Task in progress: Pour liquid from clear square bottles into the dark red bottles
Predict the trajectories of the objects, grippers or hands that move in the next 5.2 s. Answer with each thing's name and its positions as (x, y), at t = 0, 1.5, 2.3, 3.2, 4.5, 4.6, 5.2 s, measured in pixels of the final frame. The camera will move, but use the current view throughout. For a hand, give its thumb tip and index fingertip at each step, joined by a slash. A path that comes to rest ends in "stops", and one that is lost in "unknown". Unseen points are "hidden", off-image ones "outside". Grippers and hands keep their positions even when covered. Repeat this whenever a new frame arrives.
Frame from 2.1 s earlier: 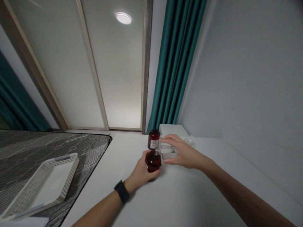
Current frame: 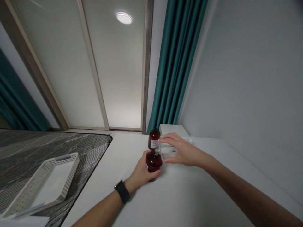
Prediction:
right hand: (164, 163)/(157, 142) (164, 162)/(155, 142) (165, 162)/(155, 143) (165, 162)/(155, 143) (168, 154)/(169, 137) (168, 153)/(170, 138) (166, 159)/(172, 146)

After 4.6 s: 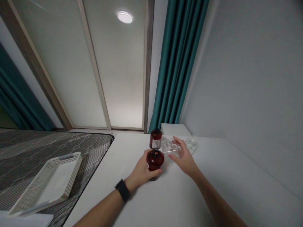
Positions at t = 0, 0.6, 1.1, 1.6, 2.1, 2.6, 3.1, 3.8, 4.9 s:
clear square bottle: (171, 148) (171, 154) (173, 152) (172, 142) (159, 138) (159, 136) (160, 138) stops
left hand: (160, 170)/(155, 152) (159, 170)/(155, 151) (158, 162)/(155, 147) (150, 144)/(152, 140) (156, 133)/(158, 130) (157, 135)/(157, 126) (156, 143)/(159, 129) (157, 147)/(160, 127) (157, 147)/(160, 129)
right hand: (169, 153)/(172, 138) (168, 159)/(174, 146) (171, 155)/(175, 146) (169, 147)/(173, 136) (157, 144)/(159, 130) (163, 141)/(163, 127) (163, 146)/(163, 132) (164, 147)/(163, 132) (165, 147)/(163, 133)

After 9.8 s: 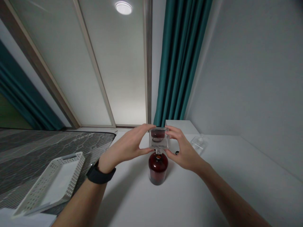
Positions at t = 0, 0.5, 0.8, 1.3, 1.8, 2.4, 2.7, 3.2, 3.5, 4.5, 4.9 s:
dark red bottle: (158, 168) (158, 168) (158, 168) (158, 168) (158, 168) (158, 168) (158, 168) (158, 168) (158, 168) (159, 166) (160, 157)
clear square bottle: (159, 139) (159, 139) (158, 139) (158, 139) (158, 140) (158, 141) (158, 142) (158, 142) (158, 141) (154, 134) (153, 130)
left hand: (155, 150)/(158, 128) (154, 150)/(158, 128) (154, 150)/(158, 128) (154, 150)/(158, 129) (154, 149)/(158, 130) (154, 150)/(158, 132) (154, 150)/(157, 132) (154, 150)/(158, 134) (154, 151)/(159, 131) (149, 144)/(151, 124) (151, 141)/(150, 121)
right hand: (167, 148)/(164, 133) (167, 149)/(164, 133) (167, 149)/(164, 134) (167, 149)/(164, 134) (167, 148)/(164, 134) (167, 149)/(164, 136) (167, 150)/(164, 137) (168, 149)/(162, 138) (167, 150)/(163, 135) (160, 175)/(154, 153) (161, 163)/(158, 139)

